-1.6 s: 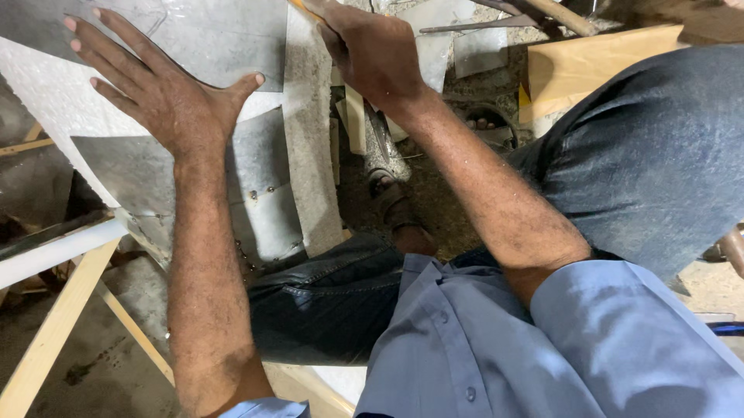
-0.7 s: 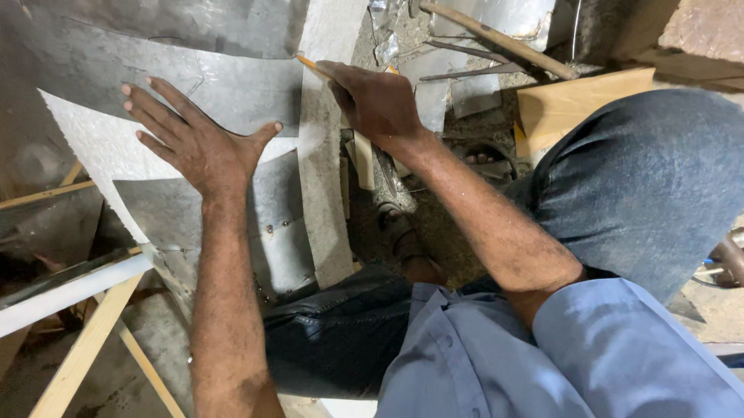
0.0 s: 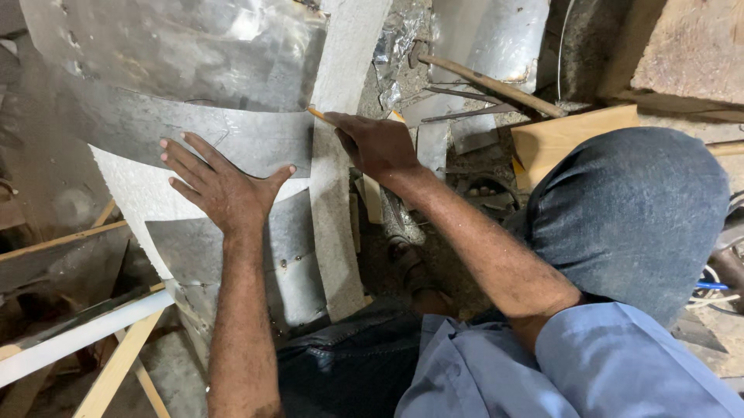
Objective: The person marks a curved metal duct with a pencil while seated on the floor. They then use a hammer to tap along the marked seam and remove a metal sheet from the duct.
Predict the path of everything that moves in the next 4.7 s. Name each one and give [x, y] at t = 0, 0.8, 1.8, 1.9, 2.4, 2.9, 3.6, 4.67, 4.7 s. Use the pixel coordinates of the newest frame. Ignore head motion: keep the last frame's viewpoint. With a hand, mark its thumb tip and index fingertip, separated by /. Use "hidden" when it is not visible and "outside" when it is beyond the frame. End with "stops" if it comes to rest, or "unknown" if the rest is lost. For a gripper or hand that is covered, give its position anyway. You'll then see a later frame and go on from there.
orange pencil: [322, 116] [323, 119] [319, 121] [323, 106] [329, 44] [332, 49] [336, 53] [312, 71] [311, 70]
left hand: [291, 172]/[185, 140] [289, 174]/[185, 141] [286, 174]/[181, 143] [284, 175]/[180, 145] [280, 176]/[177, 148] stops
right hand: [336, 132]/[326, 115] [335, 135]/[326, 118] [336, 134]/[328, 118] [338, 121]/[333, 106] [338, 61]/[332, 37] [336, 58]/[332, 39] [338, 60]/[335, 49] [328, 90]/[321, 69] [328, 91]/[321, 70]

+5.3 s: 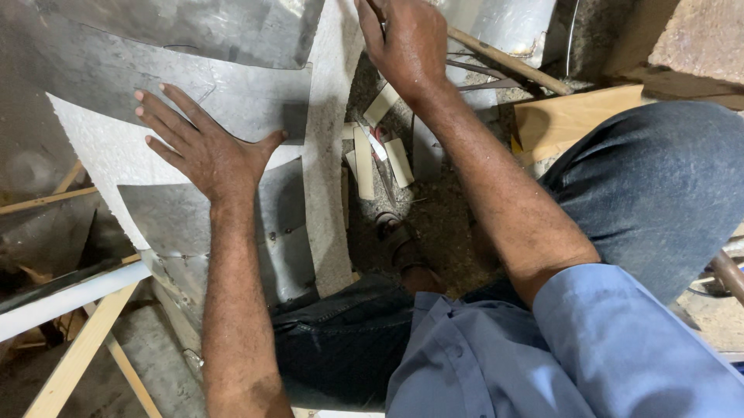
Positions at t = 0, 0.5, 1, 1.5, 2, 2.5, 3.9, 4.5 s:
orange pencil: [377, 12] [344, 16] [331, 35] [321, 64] [317, 93] [330, 139] [316, 96] [315, 124]
left hand: [279, 138]/[163, 92] [278, 137]/[163, 93] [279, 135]/[163, 89] [279, 136]/[164, 92] [277, 137]/[162, 95] [277, 141]/[162, 97] [276, 158]/[172, 105] [273, 158]/[170, 105]
right hand: [362, 6]/[369, 7] [356, 38]/[350, 13] [348, 61]/[343, 35] [338, 87]/[334, 65] [331, 109]/[323, 93] [342, 154]/[332, 136] [337, 112]/[325, 92] [330, 138]/[321, 122]

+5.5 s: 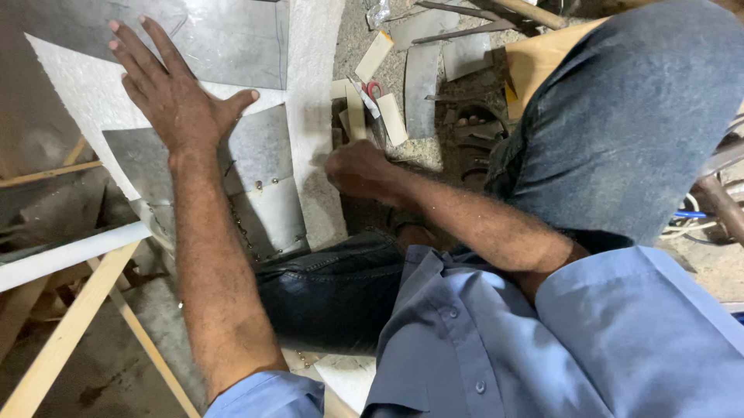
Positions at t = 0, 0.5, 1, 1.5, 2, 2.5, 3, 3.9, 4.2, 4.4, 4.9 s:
left hand: [251, 98]/[144, 27] [279, 164]/[231, 100] [327, 244]/[312, 235] [325, 247]/[305, 240] [325, 244]/[306, 242] [319, 219]/[307, 192] [302, 200]/[291, 169] [317, 212]/[310, 170] [319, 204]/[311, 166] stops
right hand: [333, 163]/[320, 163] [387, 197]/[383, 195] [392, 195]/[389, 191] [392, 191]/[389, 187] [403, 179]/[403, 178] [373, 157]/[380, 153] [441, 29]/[447, 34] [405, 69]/[419, 52] [411, 55]/[420, 44] [413, 45]/[415, 38] [407, 55]/[412, 39]

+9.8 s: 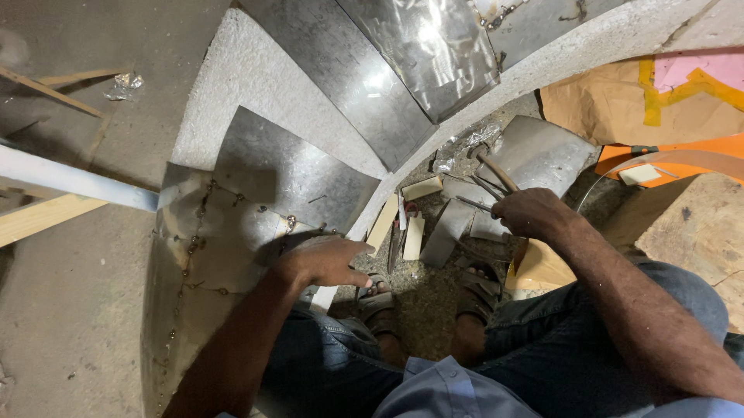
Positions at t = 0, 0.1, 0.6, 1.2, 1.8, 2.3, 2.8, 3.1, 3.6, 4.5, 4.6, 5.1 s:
right hand: [506, 217]/[498, 217] [506, 217]/[498, 217] [506, 220]/[499, 218] [510, 222]/[499, 223] [510, 218]/[500, 224] [512, 219]/[496, 220] [512, 219]/[496, 219] [507, 222]/[497, 214] [510, 211]/[491, 203] [531, 222]/[502, 210] [538, 227]/[513, 215] [557, 225]/[541, 214]

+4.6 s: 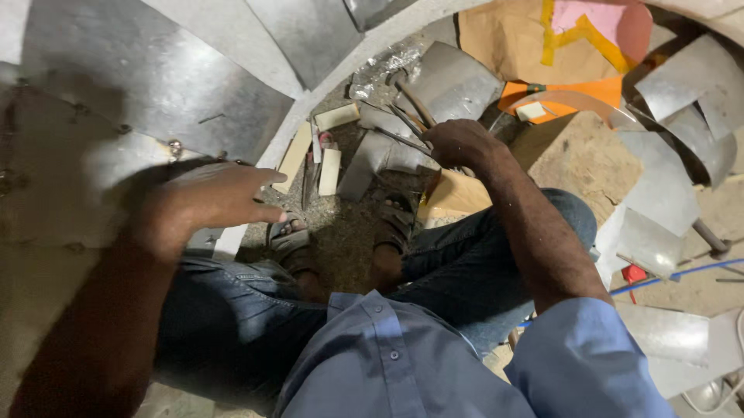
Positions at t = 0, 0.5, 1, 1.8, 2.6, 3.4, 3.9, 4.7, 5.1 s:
left hand: [281, 217]/[281, 176] [279, 209]/[274, 167] [268, 203]/[261, 163] [277, 228]/[262, 201] [319, 265]/[306, 250] [323, 250]/[321, 242] [302, 267]/[307, 249] stops
right hand: [447, 154]/[424, 142] [460, 154]/[447, 143] [375, 259]/[389, 247] [395, 274]/[394, 246] [386, 268]/[373, 219] [383, 264]/[363, 260] [351, 274]/[332, 270] [347, 275]/[330, 272] [352, 272]/[335, 269]

